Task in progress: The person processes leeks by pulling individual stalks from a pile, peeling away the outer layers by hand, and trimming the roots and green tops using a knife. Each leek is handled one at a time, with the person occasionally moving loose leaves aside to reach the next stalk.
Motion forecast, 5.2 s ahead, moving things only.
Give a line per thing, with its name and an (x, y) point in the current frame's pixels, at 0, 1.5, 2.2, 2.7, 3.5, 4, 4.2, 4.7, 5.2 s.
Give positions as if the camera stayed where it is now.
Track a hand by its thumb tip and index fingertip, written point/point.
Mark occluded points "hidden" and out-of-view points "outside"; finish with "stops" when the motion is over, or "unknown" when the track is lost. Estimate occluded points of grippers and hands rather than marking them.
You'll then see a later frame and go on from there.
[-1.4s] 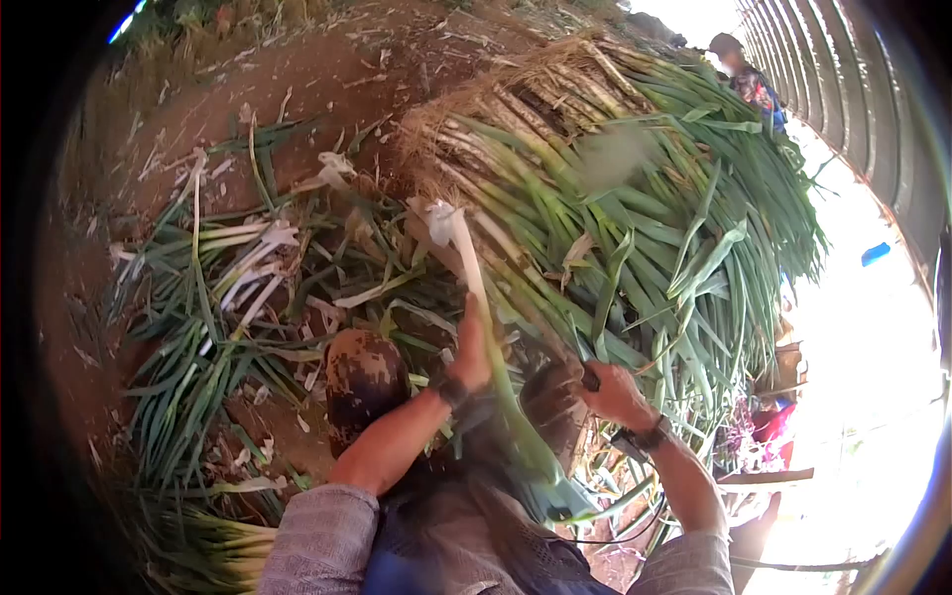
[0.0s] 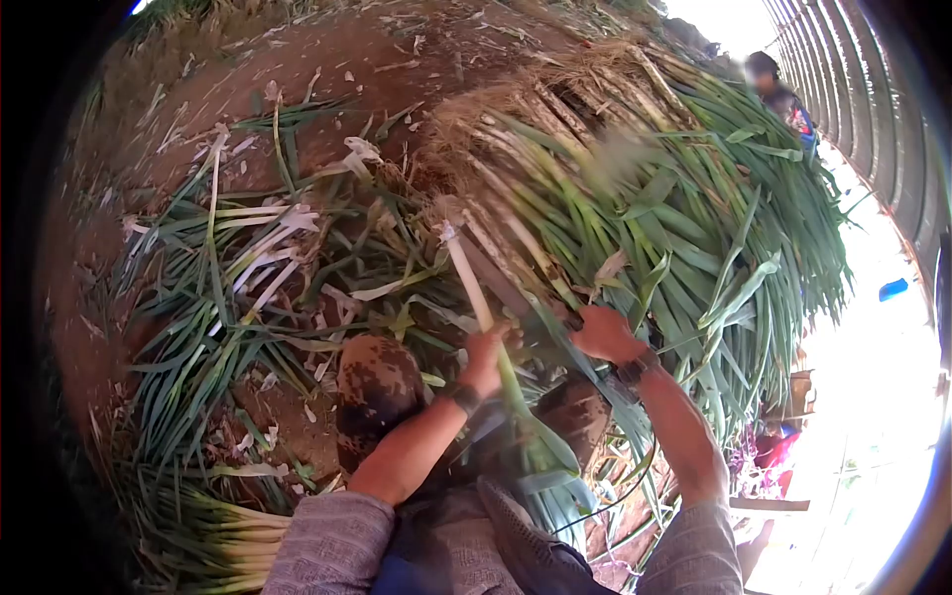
long knife with dark handle: (556, 302) (601, 351) (629, 355) (645, 378) (584, 380) (556, 314) (539, 286) (563, 345) (581, 373)
leek: (509, 379) (526, 387) (549, 393) (553, 394) (529, 399) (526, 390) (525, 385) (521, 396) (520, 386)
leek: hidden (562, 329) (571, 316) (582, 341) (548, 366) (548, 357) (546, 351) (549, 360) (545, 366)
left hand: (509, 317)/(510, 320) (520, 298)/(530, 301) (553, 300)/(560, 298) (570, 300)/(573, 299) (529, 319)/(534, 325) (524, 318)/(525, 324) (523, 318)/(522, 325) (521, 330)/(521, 337) (514, 293)/(518, 295)
right hand: (573, 329)/(583, 321) (615, 379)/(624, 371) (640, 400)/(644, 400) (662, 431)/(670, 423) (595, 406)/(608, 398) (565, 336)/(577, 330) (551, 310)/(562, 303) (581, 373)/(597, 367) (599, 413)/(610, 406)

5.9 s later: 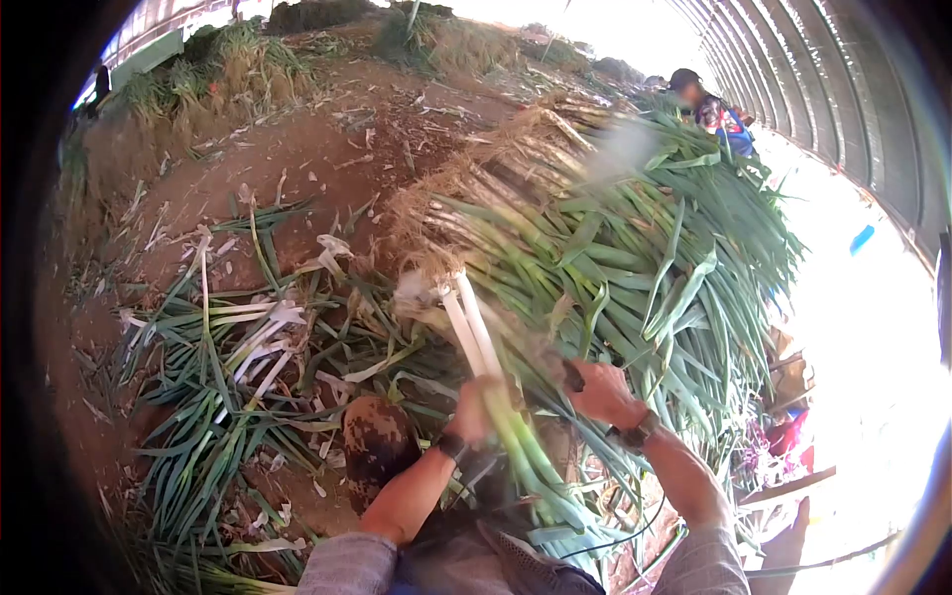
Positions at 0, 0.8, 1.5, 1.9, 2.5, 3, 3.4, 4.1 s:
long knife with dark handle: (553, 361) (565, 385) (540, 366) (516, 337) (492, 319) (503, 319) (502, 323) (594, 414)
leek: (509, 431) (265, 293) hidden hidden hidden hidden hidden hidden
leek: (524, 427) (273, 276) hidden hidden hidden hidden hidden hidden
leek: hidden hidden (511, 359) (511, 359) (504, 351) (513, 361) (514, 367) (536, 404)
left hand: (492, 373)/(509, 376) (155, 172)/(166, 179) (438, 340)/(433, 347) (494, 360)/(495, 370) (479, 340)/(484, 330) (482, 335)/(486, 325) (499, 337)/(500, 340) (518, 365)/(528, 372)
right hand: (564, 384)/(573, 372) (591, 411)/(595, 404) (556, 384)/(561, 376) (530, 352)/(537, 346) (507, 333)/(514, 326) (512, 333)/(520, 329) (510, 338)/(519, 333) (615, 445)/(625, 442)

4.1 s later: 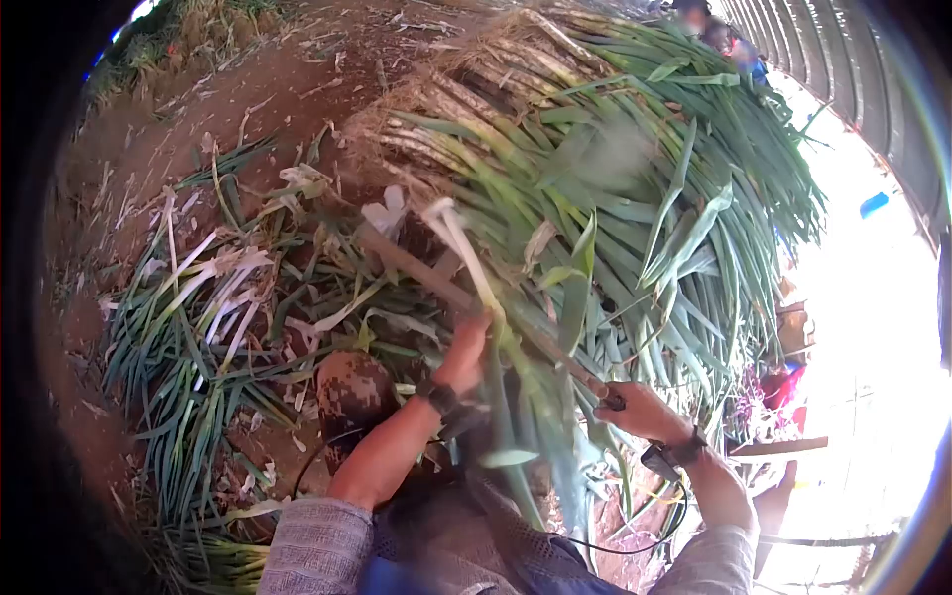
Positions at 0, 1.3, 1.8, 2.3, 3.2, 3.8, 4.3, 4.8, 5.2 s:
long knife with dark handle: (577, 370) (523, 341) (544, 323) (525, 341) (531, 305) (483, 253) (478, 250) (508, 275) (537, 318)
leek: (513, 350) (493, 383) (490, 381) (494, 377) (499, 347) (496, 332) (493, 330) (485, 345) (482, 358)
leek: hidden (524, 313) (513, 313) (507, 304) (514, 315) (511, 305) (511, 304) (499, 316) (499, 336)
left hand: (489, 307)/(502, 315) (441, 278)/(459, 284) (455, 277)/(465, 291) (449, 301)/(470, 299) (458, 262)/(461, 262) (464, 264)/(471, 257) (459, 254)/(465, 253) (450, 263)/(469, 261) (426, 274)/(449, 271)
right hand: (599, 410)/(612, 405) (540, 367)/(552, 358) (562, 354)/(576, 345) (544, 363)/(560, 357) (546, 330)/(558, 323) (486, 271)/(496, 264) (481, 267)/(491, 256) (511, 298)/(523, 295) (549, 349)/(558, 333)

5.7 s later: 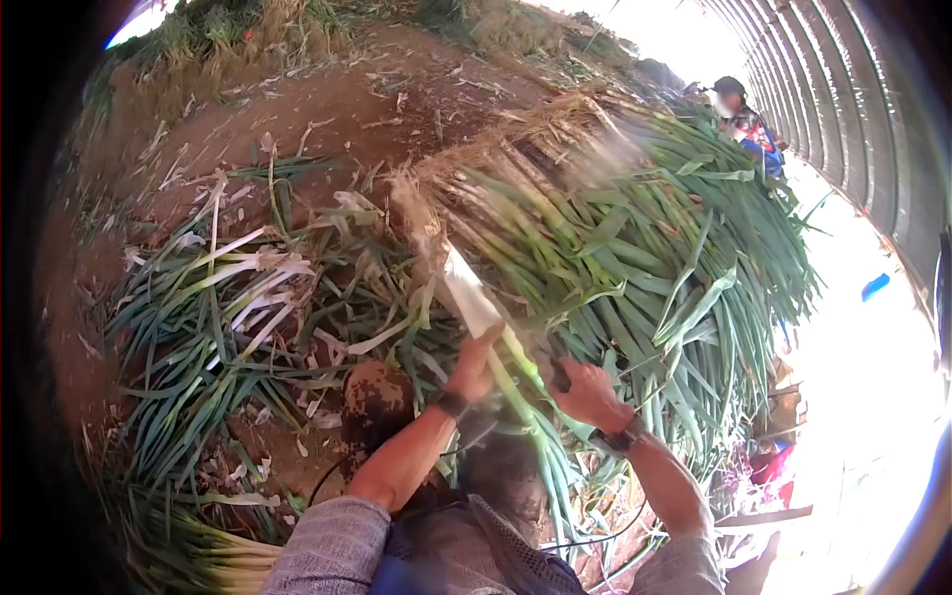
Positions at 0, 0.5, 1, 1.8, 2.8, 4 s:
long knife with dark handle: (547, 358) (538, 336) (540, 327) (546, 293) (539, 346) (523, 339)
leek: (515, 399) (513, 397) (505, 390) (524, 406) (393, 307) hidden
leek: (533, 375) (532, 377) (514, 387) (535, 399) (410, 308) hidden
left hand: (503, 322)/(502, 321) (500, 327)/(506, 328) (480, 315)/(501, 319) (524, 362)/(527, 368) (327, 209)/(333, 207) (281, 316)/(283, 318)
right hand: (556, 383)/(562, 370) (540, 352)/(550, 343) (555, 355)/(559, 338) (546, 315)/(558, 316) (552, 386)/(562, 373) (541, 380)/(547, 367)

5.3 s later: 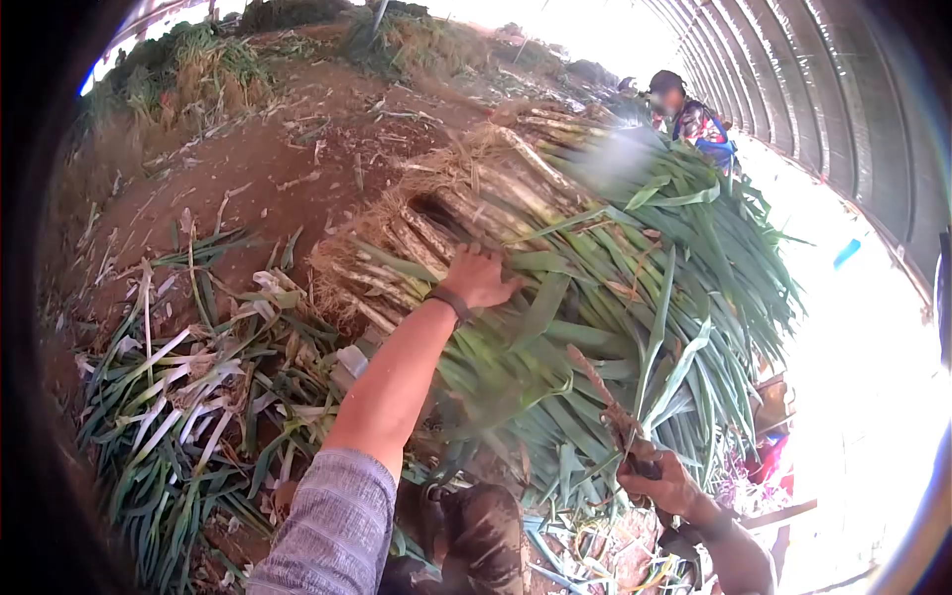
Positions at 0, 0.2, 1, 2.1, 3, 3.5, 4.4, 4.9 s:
long knife with dark handle: (613, 408) (610, 412) (651, 385) (666, 337) (636, 237) (642, 240) (648, 272) (583, 366)
bunch of unpeeled leeks: (573, 256) (573, 256) (573, 256) (573, 256) (585, 258) (582, 269) (587, 285) (535, 369)
left hand: (522, 278)/(496, 251) (515, 292)/(493, 266) (569, 241)/(564, 215) (588, 271)/(568, 250) (574, 281)/(568, 258) (563, 283)/(556, 268) (575, 300)/(565, 286) (521, 388)/(538, 350)
right hand: (621, 478)/(621, 476) (624, 476)/(624, 477) (659, 444)/(657, 440) (684, 396)/(685, 390) (648, 268)/(657, 246) (647, 268)/(652, 254) (648, 305)/(650, 294) (600, 419)/(611, 383)

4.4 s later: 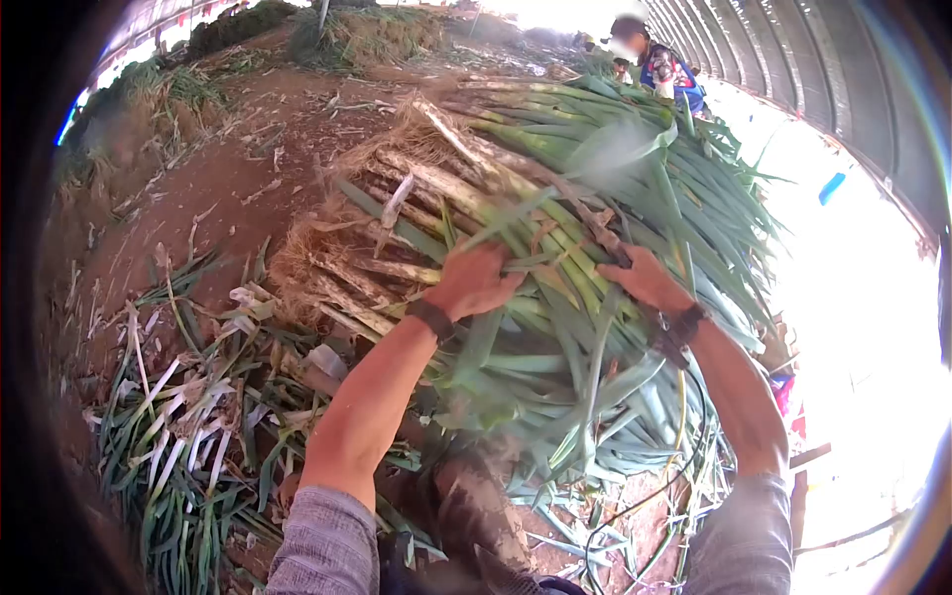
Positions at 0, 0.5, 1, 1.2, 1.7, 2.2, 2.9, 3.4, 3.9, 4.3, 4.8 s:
long knife with dark handle: (598, 231) (530, 343) (571, 194) (550, 201) (527, 330) (518, 432) (504, 463) (616, 449) (586, 473) (640, 461) (553, 501)
bunch of unpeeled leeks: (547, 250) (504, 356) (501, 362) (489, 353) (500, 397) (458, 454) (448, 489) (447, 539) stops
leek: hidden hidden hidden hidden (503, 292) (503, 292) (503, 292) (503, 292) (466, 364) (491, 405) (460, 441)
left hand: (519, 271)/(508, 258) (475, 371)/(486, 329) (476, 400)/(463, 354) (470, 365)/(458, 365) (428, 371)/(445, 377) (415, 404)/(432, 409) (429, 425)/(415, 391) (430, 435)/(426, 444) (473, 358)/(463, 329) (492, 406)/(504, 392) (439, 497)/(445, 494)
right hand: (602, 267)/(605, 254) (556, 398)/(564, 357) (598, 235)/(603, 215) (572, 229)/(579, 221) (555, 361)/(568, 340) (543, 457)/(553, 435) (524, 490)/(534, 469) (594, 445)/(582, 446) (587, 526)/(590, 523) (630, 524)/(632, 508) (559, 549)/(574, 536)

